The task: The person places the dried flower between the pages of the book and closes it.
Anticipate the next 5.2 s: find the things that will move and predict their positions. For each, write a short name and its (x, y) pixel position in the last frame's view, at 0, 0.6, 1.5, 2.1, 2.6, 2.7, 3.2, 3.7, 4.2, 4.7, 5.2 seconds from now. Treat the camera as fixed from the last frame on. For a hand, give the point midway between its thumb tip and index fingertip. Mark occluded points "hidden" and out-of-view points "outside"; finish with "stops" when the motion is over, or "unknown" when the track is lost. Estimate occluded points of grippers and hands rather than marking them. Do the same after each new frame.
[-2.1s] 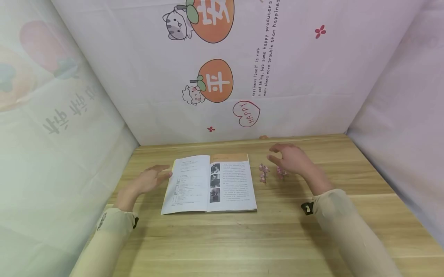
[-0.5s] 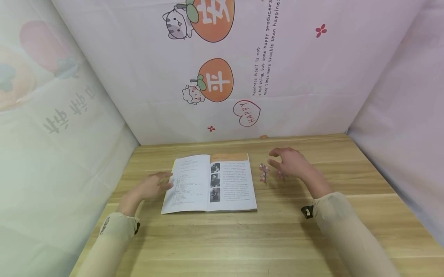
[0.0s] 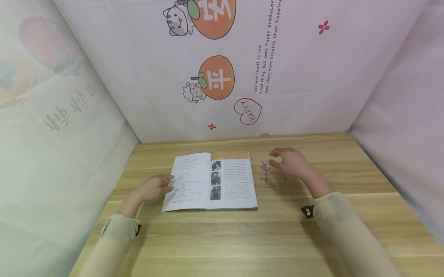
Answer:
left hand: (178, 181) (178, 185) (180, 188) (180, 192) (180, 197) stops
right hand: (275, 158) (274, 160) (273, 161) (273, 163) (274, 163) (274, 163) (272, 167) (273, 171) (272, 178) (272, 181) (271, 182)

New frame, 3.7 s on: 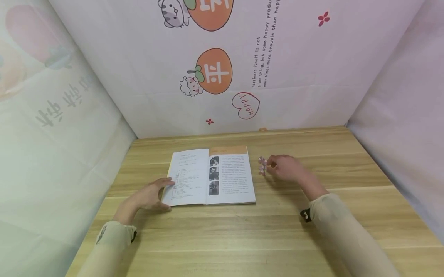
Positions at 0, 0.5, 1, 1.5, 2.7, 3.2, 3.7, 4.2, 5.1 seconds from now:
pink dried flower sprig: (262, 165) (262, 165) (262, 165) (262, 165) (260, 161) (259, 157) (259, 155) (260, 154) (256, 154)
right hand: (271, 167) (270, 174) (270, 177) (269, 177) (272, 165) (273, 162) (273, 160) (273, 159) (269, 159)

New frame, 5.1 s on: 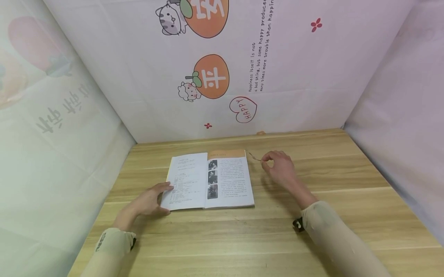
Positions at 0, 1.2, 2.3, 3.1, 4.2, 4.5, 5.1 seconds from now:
pink dried flower sprig: (253, 157) (245, 160) (233, 164) (228, 166) (229, 172) stops
right hand: (266, 162) (259, 164) (248, 169) (243, 172) (239, 178) (241, 174) (244, 169)

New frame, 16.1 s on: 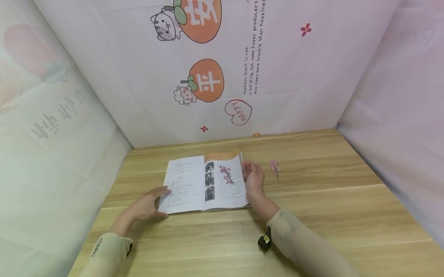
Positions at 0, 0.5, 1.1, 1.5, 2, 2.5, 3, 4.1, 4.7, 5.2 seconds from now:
right hand: (253, 163) (252, 161) (246, 161) (245, 159) (249, 156) stops

